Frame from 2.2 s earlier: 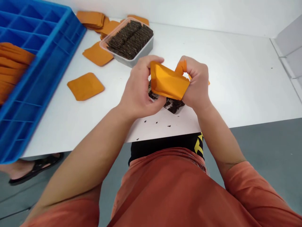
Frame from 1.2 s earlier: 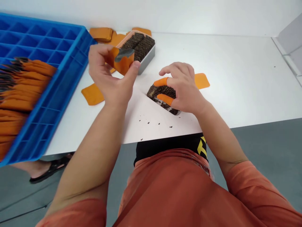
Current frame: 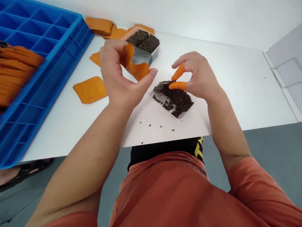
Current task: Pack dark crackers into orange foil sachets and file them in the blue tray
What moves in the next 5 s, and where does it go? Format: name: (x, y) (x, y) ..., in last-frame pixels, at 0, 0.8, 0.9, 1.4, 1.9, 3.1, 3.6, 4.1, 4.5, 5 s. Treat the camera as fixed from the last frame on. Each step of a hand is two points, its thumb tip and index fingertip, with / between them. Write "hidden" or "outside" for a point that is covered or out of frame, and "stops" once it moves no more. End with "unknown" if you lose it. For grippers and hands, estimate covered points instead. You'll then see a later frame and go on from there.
orange foil sachet: (136, 63) (143, 65) (144, 66) (149, 69) (152, 74) (160, 93) (162, 92) (161, 94) (162, 96) (162, 96)
dark cracker: (166, 83) (173, 79) (173, 73) (195, 96) (214, 166) (181, 87) (179, 85) (178, 92) (176, 93) (172, 95)
left hand: (162, 76)/(130, 57) (161, 77)/(138, 58) (160, 77)/(142, 57) (166, 88)/(148, 51) (166, 93)/(155, 57) (164, 113)/(178, 85) (164, 104)/(168, 74) (187, 119)/(185, 90) (168, 115)/(185, 94) (169, 112)/(179, 100)
right hand: (169, 86)/(172, 82) (176, 80)/(180, 76) (175, 74)/(180, 71) (200, 86)/(195, 84) (218, 132)/(221, 130) (187, 95)/(192, 75) (187, 90)/(190, 76) (182, 98)/(189, 78) (185, 104)/(190, 83) (179, 104)/(184, 85)

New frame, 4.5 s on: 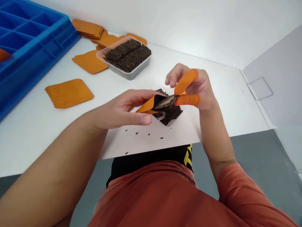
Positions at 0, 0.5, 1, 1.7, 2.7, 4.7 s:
orange foil sachet: (151, 105) (151, 105) (151, 105) (151, 105) (137, 93) outside
left hand: (156, 125)/(174, 103) (157, 121)/(168, 108) unknown
right hand: (174, 113)/(179, 93) (168, 113)/(173, 95) (163, 113)/(165, 97) (162, 117)/(155, 94) (152, 93)/(153, 88) (151, 100)/(156, 107)

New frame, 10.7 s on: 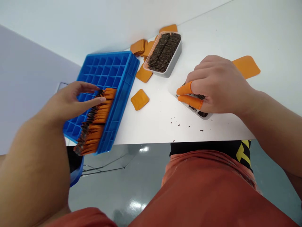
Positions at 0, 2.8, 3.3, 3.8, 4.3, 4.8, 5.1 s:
orange foil sachet: (140, 100) (140, 100) (146, 101) (148, 99) (165, 75) (190, 56) (186, 55)
left hand: (103, 97)/(96, 89) (152, 108)/(138, 90) (149, 108)/(136, 87) (150, 106)/(135, 84) (165, 98)/(149, 56) (196, 83)/outside (171, 52)/(167, 63)
right hand: (180, 93)/(189, 97) (211, 40)/(194, 54) (210, 39)/(202, 58) (201, 48)/(197, 64) (182, 60)/(194, 61) (176, 62)/(189, 66) (181, 55)/(188, 56)

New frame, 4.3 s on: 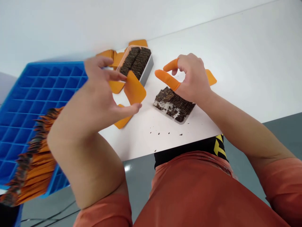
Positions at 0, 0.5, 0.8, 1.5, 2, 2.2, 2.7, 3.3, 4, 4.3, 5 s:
orange foil sachet: (134, 89) (151, 73) (153, 71) (164, 73) (154, 86) (150, 84) (156, 86) (160, 84) (163, 87) (162, 84) (164, 85)
left hand: (140, 109)/(119, 69) (167, 94)/(128, 26) (140, 68)/(139, 76) (174, 92)/(151, 56) (174, 92)/(159, 71) (169, 90)/(155, 69) (173, 104)/(147, 51) (139, 80)/(145, 98) (148, 84)/(155, 91) (145, 82)/(147, 94) (148, 89)/(147, 93)
right hand: (153, 74)/(165, 74) (145, 77)/(160, 79) (148, 71)/(157, 71) (150, 87)/(176, 81) (150, 98)/(174, 97) (146, 87)/(171, 95) (165, 87)/(168, 88) (166, 87)/(168, 90) (161, 98)/(169, 89) (160, 94)/(172, 88) unknown

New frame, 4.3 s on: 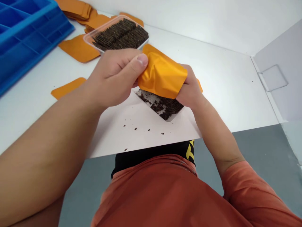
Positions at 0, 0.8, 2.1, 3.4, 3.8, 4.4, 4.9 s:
orange foil sachet: (161, 73) (163, 74) (135, 60) (140, 56) (143, 58) (152, 63) (147, 61)
dark cracker: hidden hidden (163, 58) (162, 56) (167, 55) (170, 55) (161, 54)
left hand: (149, 59)/(137, 78) (150, 68)/(137, 77) (150, 79)/(141, 45) (153, 78)/(138, 31) (155, 89)/(145, 32) (160, 88)/(151, 44) (159, 91)/(144, 38)

